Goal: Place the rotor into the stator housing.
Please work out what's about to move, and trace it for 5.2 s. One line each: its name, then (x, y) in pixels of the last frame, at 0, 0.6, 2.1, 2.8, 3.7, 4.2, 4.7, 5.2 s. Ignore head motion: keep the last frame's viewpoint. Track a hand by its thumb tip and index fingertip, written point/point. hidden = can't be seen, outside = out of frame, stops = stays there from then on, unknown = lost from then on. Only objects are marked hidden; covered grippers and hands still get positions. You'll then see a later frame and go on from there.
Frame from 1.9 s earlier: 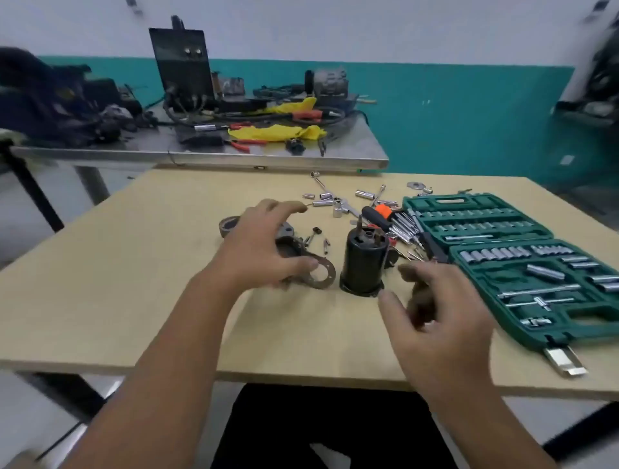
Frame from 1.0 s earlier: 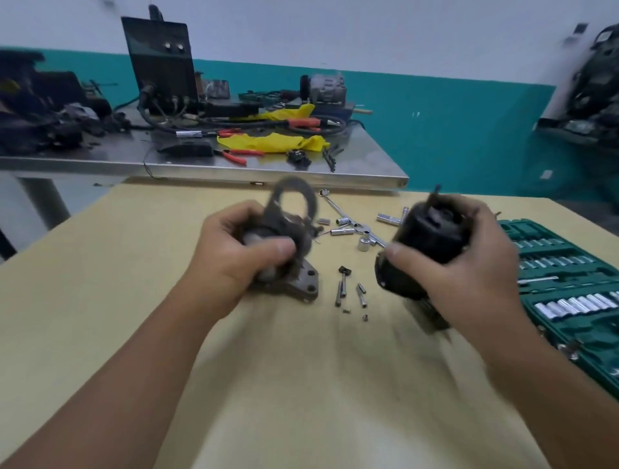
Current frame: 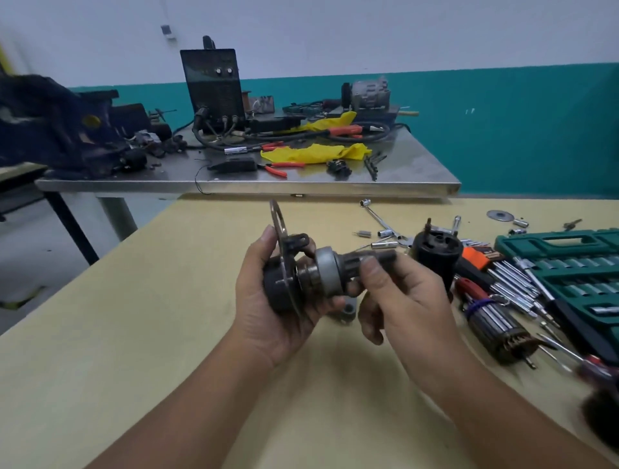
pinion drive assembly with ring plate: (309, 276) (370, 306) (282, 320) (271, 309) stops
black cylindrical stator housing: (436, 256) (436, 256) (436, 256) (435, 277) (406, 270) (441, 271) (429, 282) (417, 277)
rotor with blue ring: (499, 329) (499, 329) (485, 325) (517, 285) (574, 268) (542, 291) (498, 288) (487, 278)
left hand: (279, 224)/(322, 249) (336, 282)/(360, 263) (292, 337)/(286, 300) (474, 253)/(438, 202) (384, 246)/(413, 245) (402, 227)/(484, 248) (409, 230)/(479, 254) (388, 234)/(462, 251)
right hand: (363, 261)/(352, 273) (398, 244)/(399, 266) (454, 336)/(495, 319) (510, 268)/(476, 261) (535, 298)/(572, 235) (487, 324)/(592, 247) (466, 342)/(524, 224) (460, 297)/(489, 253)

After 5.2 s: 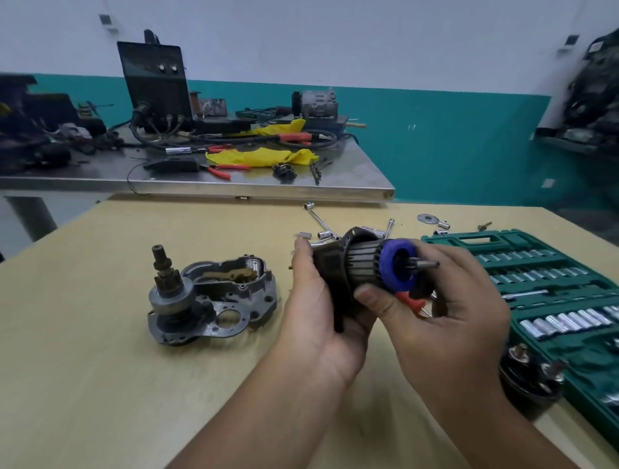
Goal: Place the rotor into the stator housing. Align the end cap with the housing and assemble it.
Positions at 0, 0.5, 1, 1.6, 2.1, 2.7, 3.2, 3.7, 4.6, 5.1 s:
pinion drive assembly with ring plate: (181, 308) (181, 308) (181, 308) (181, 308) (181, 308) (181, 308) (181, 308) (181, 308) (189, 315) (255, 303)
black cylindrical stator housing: (337, 271) (338, 276) (337, 281) (339, 280) (343, 279) (312, 214) (308, 235) (303, 240) stops
rotor with blue ring: (380, 264) (373, 274) (390, 270) (365, 280) (341, 278) hidden hidden hidden hidden hidden
black solenoid with copper terminals: (530, 383) (530, 383) (530, 383) (530, 383) (530, 383) (530, 383) (530, 383) (523, 374) (320, 322) (319, 328)
left hand: (310, 230)/(376, 245) (313, 234)/(379, 253) (309, 236)/(365, 254) (313, 240)/(371, 263) (310, 242)/(353, 256) (338, 196)/(294, 191) (332, 237)/(289, 216) (167, 195)/(154, 178) (192, 351)/(205, 285) (266, 331)/(255, 264)
right hand: (363, 284)/(391, 244) (363, 289)/(388, 250) (393, 270)/(423, 241) (354, 288)/(388, 241) (459, 273)/(474, 256) (433, 261)/(437, 264) (329, 316)/(344, 325) (470, 401)/(503, 368) (291, 363)/(306, 304) (286, 373)/(298, 295)

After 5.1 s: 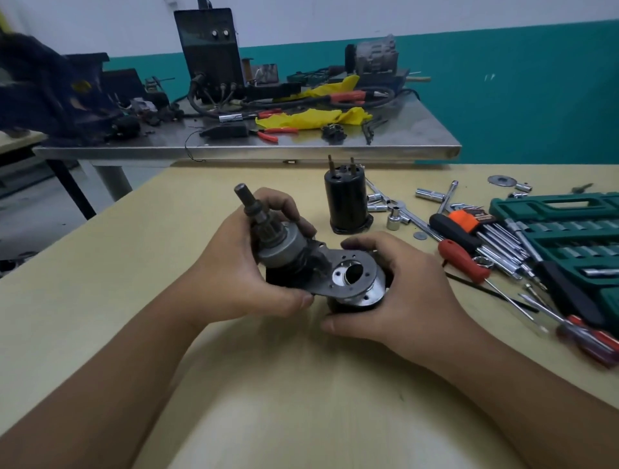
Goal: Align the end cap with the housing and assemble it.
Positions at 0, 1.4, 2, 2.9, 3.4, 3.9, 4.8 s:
pinion drive assembly with ring plate: (290, 254) (277, 261) stops
black solenoid with copper terminals: (358, 285) (461, 231) (449, 233) (531, 199) (468, 214) (445, 225) (373, 276)
long steel bolt: (381, 279) (381, 279) (389, 280) (377, 259) stops
left hand: (303, 286)/(294, 218) (261, 194)/(246, 174) (378, 270)/(371, 276) (361, 324)/(375, 315) (357, 329)/(355, 328) (345, 314)/(353, 319) (346, 246)/(359, 249)
right hand: (323, 330)/(338, 252) (417, 220)/(459, 203) (400, 232)/(439, 210) (490, 178)/(525, 176) (409, 229)/(464, 172) (388, 241)/(433, 199) (337, 308)/(356, 252)

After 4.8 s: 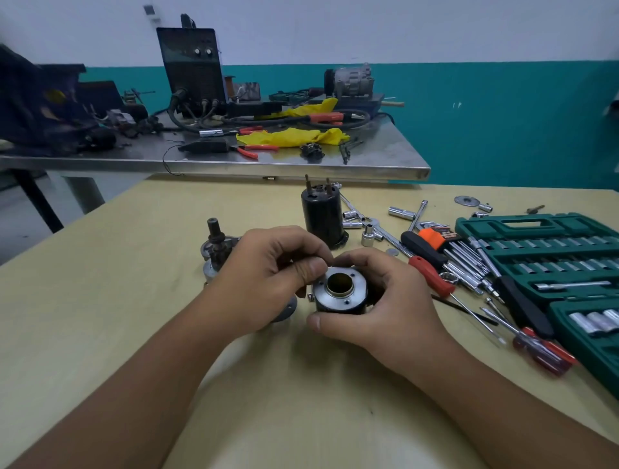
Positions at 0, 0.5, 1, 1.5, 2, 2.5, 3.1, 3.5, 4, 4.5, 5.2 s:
pinion drive assembly with ring plate: (221, 253) (221, 253) (221, 253) (221, 253) (233, 288) (248, 291) (251, 287) (277, 271) (305, 287) (302, 285) (310, 289)
black solenoid with copper terminals: (340, 293) (349, 296) (364, 325) (364, 325) (364, 325) (364, 325) (367, 337) (384, 326) (372, 331) (361, 332) (368, 331)
small screw: hidden (323, 250) (346, 257) (368, 248) (385, 241) hidden hidden hidden hidden hidden hidden
left hand: (320, 263)/(331, 266) (312, 248)/(322, 228) (340, 258)/(336, 242) (241, 214)/(201, 165) (232, 338)/(252, 256) (242, 330)/(264, 266) (249, 329)/(268, 270) (290, 318)/(291, 245) (312, 327)/(322, 244) (311, 330)/(320, 246) (320, 334)/(329, 239)
right hand: (310, 324)/(329, 269) (317, 298)/(336, 245) (350, 252)/(340, 262) (376, 241)/(365, 248) (392, 241)/(386, 241) (401, 265)/(401, 264) (373, 381)/(371, 325) (368, 356)/(388, 305) (356, 359)/(381, 318) (355, 368)/(363, 311) (357, 364)/(380, 324)

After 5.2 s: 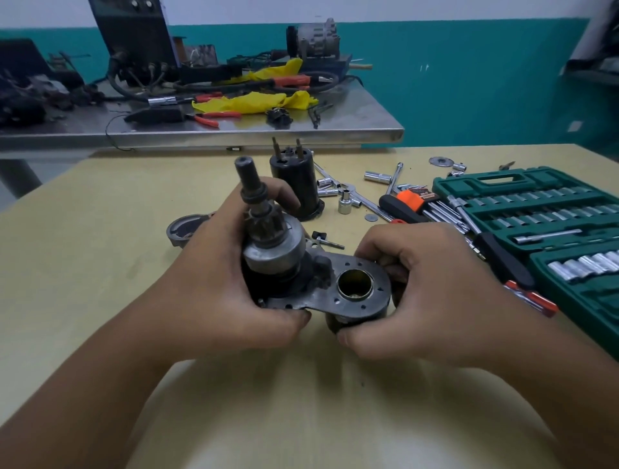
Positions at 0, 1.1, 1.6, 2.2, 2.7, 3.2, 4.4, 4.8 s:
pinion drive assembly with ring plate: (285, 259) (295, 242) (273, 244) (303, 272) (306, 264) (310, 269) (299, 266) (300, 299)
black solenoid with copper terminals: (356, 300) (356, 296) (364, 284) (331, 236) stops
left hand: (302, 309)/(304, 200) (307, 305)/(299, 219) (315, 289)/(278, 220) (340, 325)/(328, 236) (346, 324)/(335, 245) (346, 333)/(341, 259) (333, 307)/(321, 244) (330, 365)/(339, 243)
right hand: (344, 336)/(367, 291) (330, 327)/(369, 277) (367, 277)/(386, 253) (391, 222)/(400, 225) (370, 244)/(368, 238) (353, 270)/(351, 259) (349, 260)/(347, 271) (348, 261)/(341, 268)

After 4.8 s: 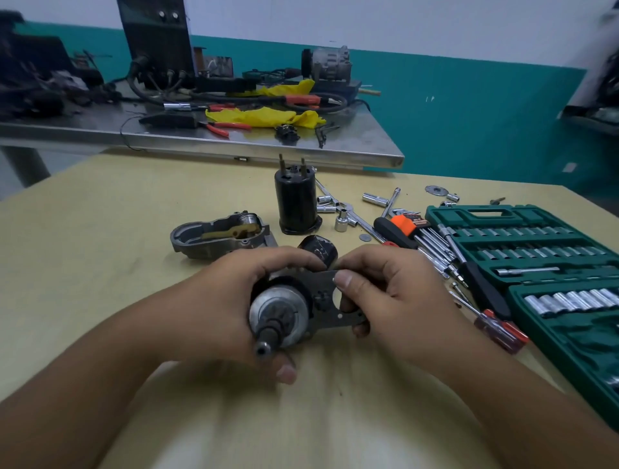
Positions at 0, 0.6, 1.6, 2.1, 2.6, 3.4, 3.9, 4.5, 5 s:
pinion drive assembly with ring plate: (290, 308) (273, 311) (286, 279) (299, 283) (288, 288) (288, 283) (295, 284) stops
black solenoid with copper terminals: (318, 250) (318, 250) (353, 265) (368, 271) (359, 286) (336, 300) (344, 295) (342, 299) (333, 302)
left hand: (312, 371)/(331, 260) (317, 290)/(333, 270) (286, 259)/(297, 276) (279, 268)/(297, 270) (269, 289)/(284, 288) (305, 328)/(307, 288) (320, 334)/(314, 282) (310, 325)/(307, 280) (305, 316)/(310, 297)
right hand: (338, 277)/(331, 283) (318, 273)/(329, 279) (303, 267)/(296, 274) (357, 251)/(358, 243) (339, 305)/(349, 261) (330, 344)/(350, 279) (339, 313)/(348, 268) (338, 297)/(336, 272) (315, 308)/(316, 272)

